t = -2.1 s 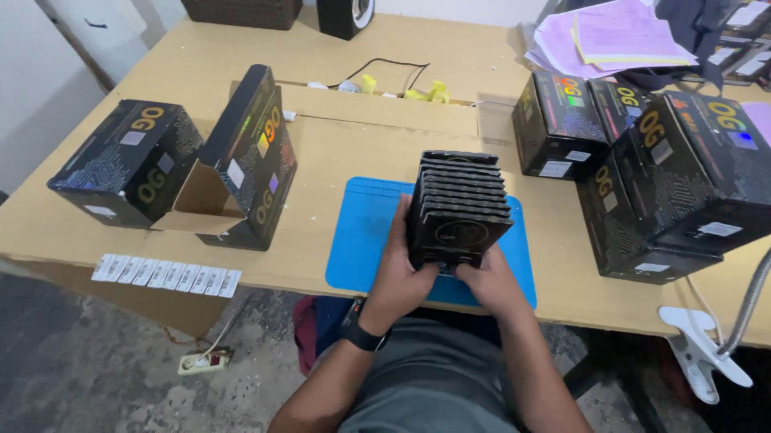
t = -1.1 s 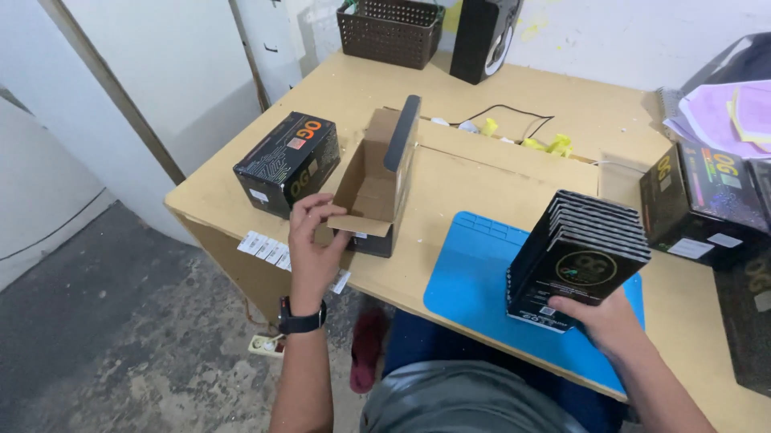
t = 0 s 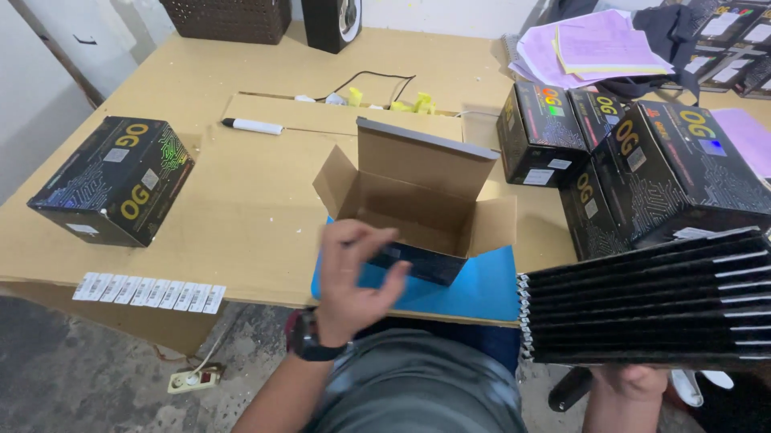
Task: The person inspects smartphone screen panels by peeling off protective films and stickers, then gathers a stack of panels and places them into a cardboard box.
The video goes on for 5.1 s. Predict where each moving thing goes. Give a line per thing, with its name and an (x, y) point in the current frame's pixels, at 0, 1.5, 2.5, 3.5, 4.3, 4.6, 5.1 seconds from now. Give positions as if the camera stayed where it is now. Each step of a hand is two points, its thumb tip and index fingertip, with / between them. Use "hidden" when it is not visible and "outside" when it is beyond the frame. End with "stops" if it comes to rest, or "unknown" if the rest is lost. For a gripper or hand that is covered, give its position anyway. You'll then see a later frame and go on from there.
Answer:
stack of black packaged screen panels: (644, 303) (515, 234) (391, 239) (376, 236) (376, 235) (385, 231) (386, 233)
black OG cardboard box with flip lid: (412, 216) (455, 222) (333, 230) (332, 234) stops
left hand: (408, 263)/(392, 228) (441, 274)/(451, 173) (311, 265)/(297, 223) (313, 260)/(309, 241) stops
right hand: (580, 303)/(573, 274) (485, 289)/(519, 212) (350, 281)/(371, 203) (328, 280)/(335, 215) (334, 287)/(330, 220) (330, 299)/(333, 234) (329, 303)/(334, 238)

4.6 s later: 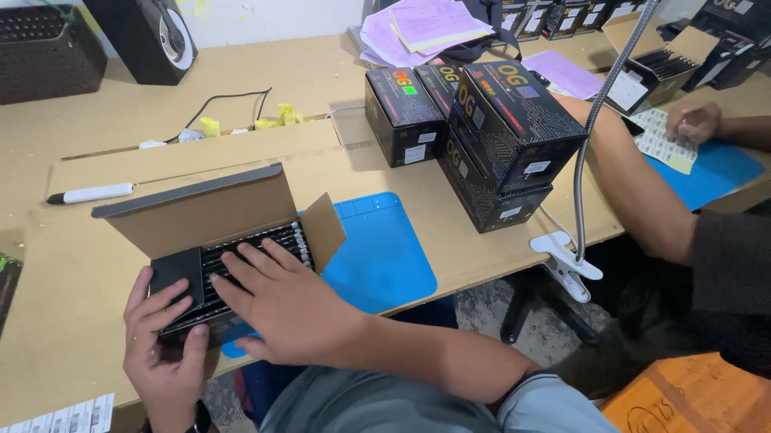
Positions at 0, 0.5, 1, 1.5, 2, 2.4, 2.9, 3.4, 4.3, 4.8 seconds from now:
black OG cardboard box with flip lid: (225, 277) (227, 278) (229, 275) (229, 276) (231, 280) (226, 287) (224, 283) (231, 280) (238, 278) (424, 197)
left hand: (198, 318)/(189, 302) (197, 318)/(187, 302) (197, 319)/(185, 301) (199, 319)/(187, 301) (196, 320)/(187, 305) (197, 320)/(188, 302) (177, 318)/(142, 296) (146, 327)/(167, 313) (166, 326)/(149, 287) (336, 307)/(338, 270)
right hand: (237, 347)/(215, 278) (237, 352)/(219, 282) (236, 361)/(217, 305) (269, 339)/(253, 304) (318, 233)/(325, 195) (286, 261)/(282, 229) (274, 285)/(257, 274) (282, 280)/(261, 279) (298, 318)/(285, 235) (426, 246)/(478, 212)

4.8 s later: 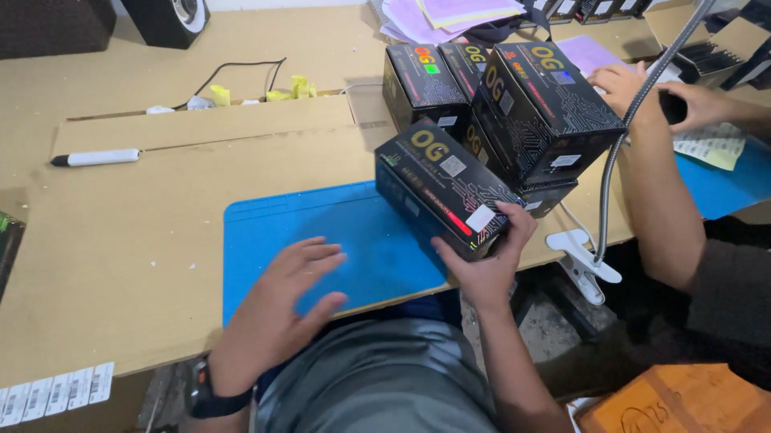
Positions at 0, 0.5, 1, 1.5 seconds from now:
black OG cardboard box with flip lid: (443, 186) (475, 184) (474, 180) (468, 165)
left hand: (344, 296)/(348, 258) (472, 266)/(433, 184) (462, 255)/(431, 170) (451, 229)/(432, 173)
right hand: (441, 238)/(500, 207) (447, 228)/(516, 213) (461, 241)/(524, 208) (464, 237)/(512, 190)

